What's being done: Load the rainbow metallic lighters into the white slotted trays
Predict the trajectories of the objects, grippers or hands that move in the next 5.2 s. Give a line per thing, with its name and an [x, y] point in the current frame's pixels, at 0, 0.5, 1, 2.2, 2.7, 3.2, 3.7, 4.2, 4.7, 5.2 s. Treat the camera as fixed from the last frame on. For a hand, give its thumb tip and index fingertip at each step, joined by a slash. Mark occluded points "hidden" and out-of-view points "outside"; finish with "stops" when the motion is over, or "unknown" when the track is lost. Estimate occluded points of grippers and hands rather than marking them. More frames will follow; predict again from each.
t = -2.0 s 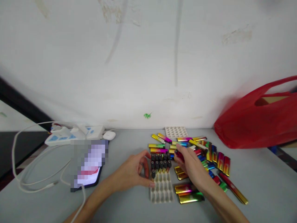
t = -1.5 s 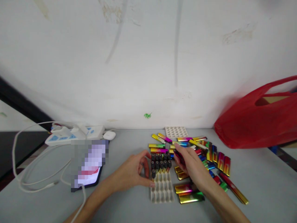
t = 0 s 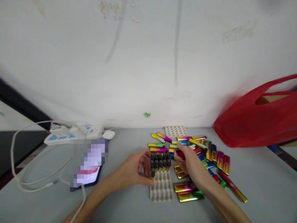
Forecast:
magenta-gold metallic lighter: hidden [179, 149] [169, 169] [157, 176] [157, 173] stops
blue-gold metallic lighter: hidden hidden hidden hidden hidden hidden hidden [173, 156] [173, 142] [181, 141]
left hand: [157, 189]/[153, 162] [157, 189]/[153, 163] [157, 189]/[153, 164] [158, 188]/[153, 164] [157, 189]/[153, 165] [157, 189]/[153, 163] [157, 189]/[153, 163] [157, 189]/[152, 164] [157, 189]/[154, 161] [129, 151]/[130, 145]

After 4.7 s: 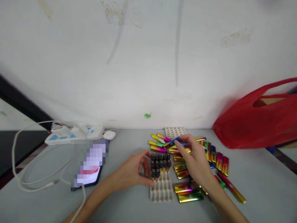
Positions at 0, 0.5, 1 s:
blue-gold metallic lighter: [173, 142] [181, 141] [183, 141]
left hand: [157, 190]/[154, 162] [130, 151]/[130, 145] [109, 149]/[105, 140]
right hand: [176, 142]/[176, 141] [185, 136]/[185, 137] [186, 136]/[186, 137]

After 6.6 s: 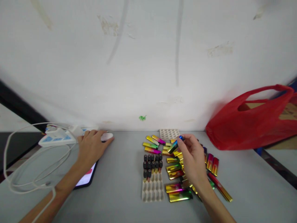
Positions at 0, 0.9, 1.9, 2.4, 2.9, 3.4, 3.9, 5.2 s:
blue-gold metallic lighter: [175, 145] [174, 145] [175, 145] [174, 145] [176, 144] [175, 144] [180, 147] [177, 148]
left hand: [111, 136]/[105, 134] [111, 135]/[102, 132] [97, 160]/[77, 152] [99, 156]/[81, 150] [114, 142]/[111, 134] [114, 143]/[109, 133] [130, 132]/[133, 133] [135, 142]/[147, 147]
right hand: [177, 138]/[178, 139] [177, 138]/[178, 140] [177, 138]/[178, 140] [178, 138]/[178, 140] [179, 137]/[179, 139] [178, 138]/[178, 139] [180, 136]/[177, 142] [174, 137]/[176, 154]

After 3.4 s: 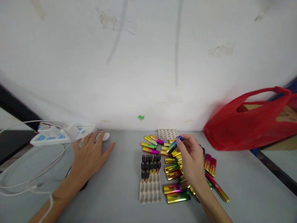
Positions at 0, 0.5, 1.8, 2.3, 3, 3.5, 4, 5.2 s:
magenta-gold metallic lighter: [147, 175] [147, 175] [147, 175] [147, 175] [147, 175] [147, 175] [148, 175] [148, 169]
blue-gold metallic lighter: [174, 145] [179, 148] [175, 148] [173, 153] [172, 151] [171, 149] [170, 158] [152, 173]
left hand: [111, 143]/[106, 132] [128, 132]/[131, 133] [133, 143]/[145, 147] [138, 146]/[148, 151] [140, 146]/[149, 154] [152, 194]/[153, 152] [146, 189]/[151, 157] [146, 181]/[148, 158]
right hand: [177, 138]/[177, 140] [178, 137]/[175, 143] [173, 138]/[174, 155] [168, 145]/[172, 160] unknown

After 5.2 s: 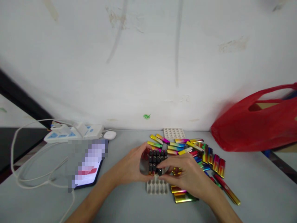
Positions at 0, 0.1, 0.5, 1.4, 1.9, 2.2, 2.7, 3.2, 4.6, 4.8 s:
green-gold metallic lighter: hidden hidden hidden [173, 159] [187, 146] [183, 142] [180, 148] [179, 148] [176, 152] [177, 152]
right hand: [157, 177]/[156, 171] [157, 177]/[156, 171] [169, 150]/[169, 152] [170, 160]/[170, 158] [181, 136]/[183, 140] [183, 139]/[180, 139] [175, 140]/[176, 148] [179, 136]/[174, 154] [172, 143]/[176, 160] [172, 143]/[177, 160]

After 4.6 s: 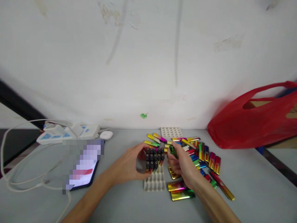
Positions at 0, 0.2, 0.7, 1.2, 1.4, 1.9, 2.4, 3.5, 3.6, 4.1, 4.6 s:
green-gold metallic lighter: [173, 151] [174, 151] [174, 152] [174, 152] [174, 151] [173, 155] [177, 145] [161, 168] [161, 167] [160, 163] [160, 165]
magenta-gold metallic lighter: hidden hidden hidden hidden hidden hidden hidden hidden hidden [140, 154] [147, 143]
left hand: [149, 176]/[152, 154] [150, 175]/[153, 154] [150, 172]/[152, 152] [149, 172]/[152, 151] [150, 174]/[152, 151] [149, 175]/[153, 149] [139, 143]/[146, 141] [142, 152]/[148, 152] [142, 152]/[146, 153] [143, 154]/[144, 156] [143, 147]/[148, 143]
right hand: [169, 142]/[173, 159] [169, 142]/[174, 159] [169, 144]/[174, 159] [169, 143]/[174, 159] [169, 143]/[174, 159] [168, 146]/[173, 161] [179, 135]/[172, 142] [159, 174]/[159, 169] [160, 172]/[159, 168] [159, 170]/[156, 162] [168, 144]/[165, 147]

